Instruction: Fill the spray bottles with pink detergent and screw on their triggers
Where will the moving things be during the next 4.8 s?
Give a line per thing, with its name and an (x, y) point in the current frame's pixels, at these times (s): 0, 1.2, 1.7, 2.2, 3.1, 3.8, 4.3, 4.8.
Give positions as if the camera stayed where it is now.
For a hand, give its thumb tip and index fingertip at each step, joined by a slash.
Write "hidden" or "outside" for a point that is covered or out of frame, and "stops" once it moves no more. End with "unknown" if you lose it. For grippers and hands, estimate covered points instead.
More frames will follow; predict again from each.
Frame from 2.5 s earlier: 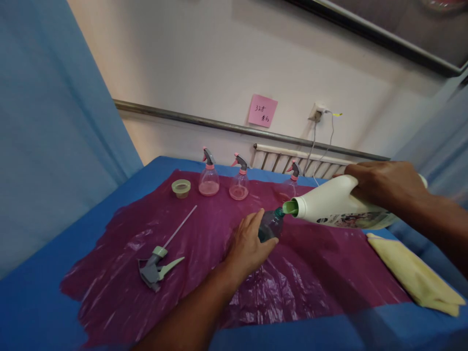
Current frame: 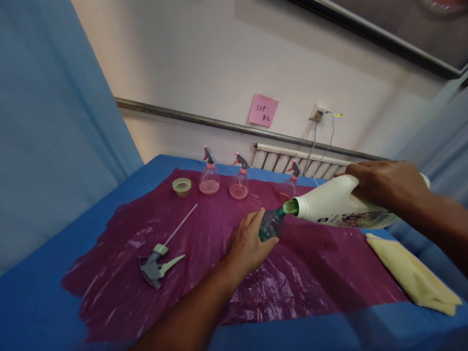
white detergent jug: (350, 203) (337, 219) (342, 219) (354, 216) stops
teal spray bottle: (271, 225) (263, 222) (266, 227) (266, 231) (261, 226) (261, 225) (263, 227) hidden
grey and green spray trigger: (156, 266) (156, 266) (156, 266) (147, 284) (249, 166) (279, 196) (277, 207) (268, 207)
left hand: (273, 239)/(265, 210) (268, 231)/(257, 208) (272, 241)/(258, 213) (274, 246)/(259, 217) (266, 232)/(258, 215) (266, 236)/(256, 210) (268, 237)/(259, 210) unknown
right hand: (354, 182)/(351, 180) (361, 208)/(357, 207) unknown

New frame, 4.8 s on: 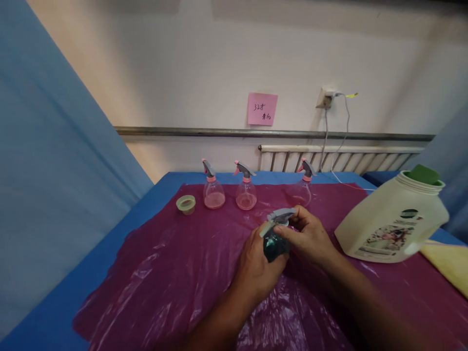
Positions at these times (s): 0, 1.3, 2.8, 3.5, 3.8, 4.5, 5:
teal spray bottle: hidden (274, 243) (273, 243) (277, 240) (292, 226) (269, 196) (273, 195)
grey and green spray trigger: (279, 218) (281, 212) (280, 213) (281, 215) (299, 188) (274, 172) (277, 172)
right hand: (274, 228)/(281, 222) (277, 228)/(280, 219) (285, 223)/(276, 210) (282, 227)/(277, 217) (296, 205)/(298, 196) (267, 176)/(277, 177) (306, 176)/(319, 169)

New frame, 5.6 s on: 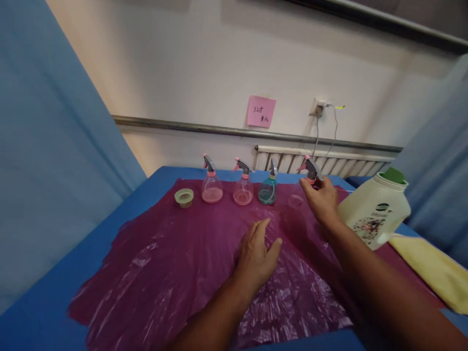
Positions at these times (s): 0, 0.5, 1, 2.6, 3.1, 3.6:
clear pink spray bottle: (301, 201) (277, 235) (278, 236) (282, 239) hidden hidden
grey and pink spray trigger: (311, 169) (283, 203) (284, 206) hidden (169, 296) (171, 273)
left hand: (276, 241)/(271, 220) (287, 248)/(275, 222) (288, 246)/(275, 221) (293, 255)/(273, 221) unknown
right hand: (300, 179)/(304, 180) (276, 220)/(281, 217) (280, 221)/(282, 218) unknown

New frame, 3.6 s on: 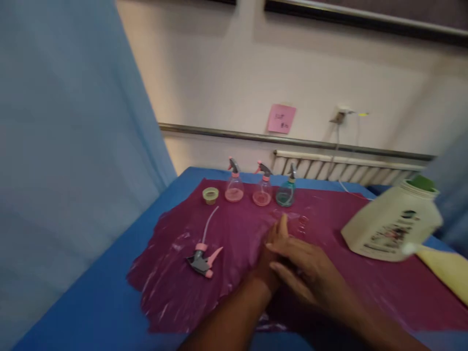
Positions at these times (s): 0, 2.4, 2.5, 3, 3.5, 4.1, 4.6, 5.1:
white detergent jug: (393, 224) (393, 224) (393, 224) (393, 224) (388, 219) (392, 215) (386, 223) (387, 220)
clear pink spray bottle: hidden (299, 233) (299, 233) (290, 226) (291, 217) (291, 227) (297, 229) (299, 230)
right hand: (274, 269)/(263, 256) (415, 297)/(412, 291) (415, 296)/(412, 290) (449, 258)/(445, 249) (410, 226)/(406, 226) (414, 209)/(408, 205) (400, 204)/(395, 199) (396, 198)/(392, 194)

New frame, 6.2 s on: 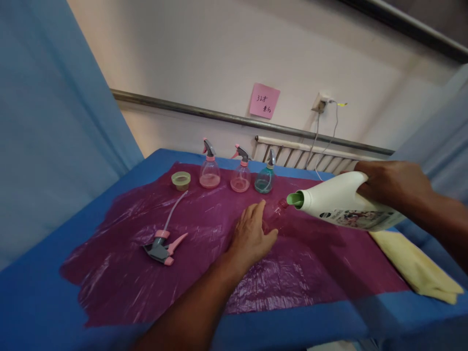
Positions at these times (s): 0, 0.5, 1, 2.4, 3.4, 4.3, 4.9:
white detergent jug: (350, 202) (351, 201) (352, 200) (355, 199) (358, 198) stops

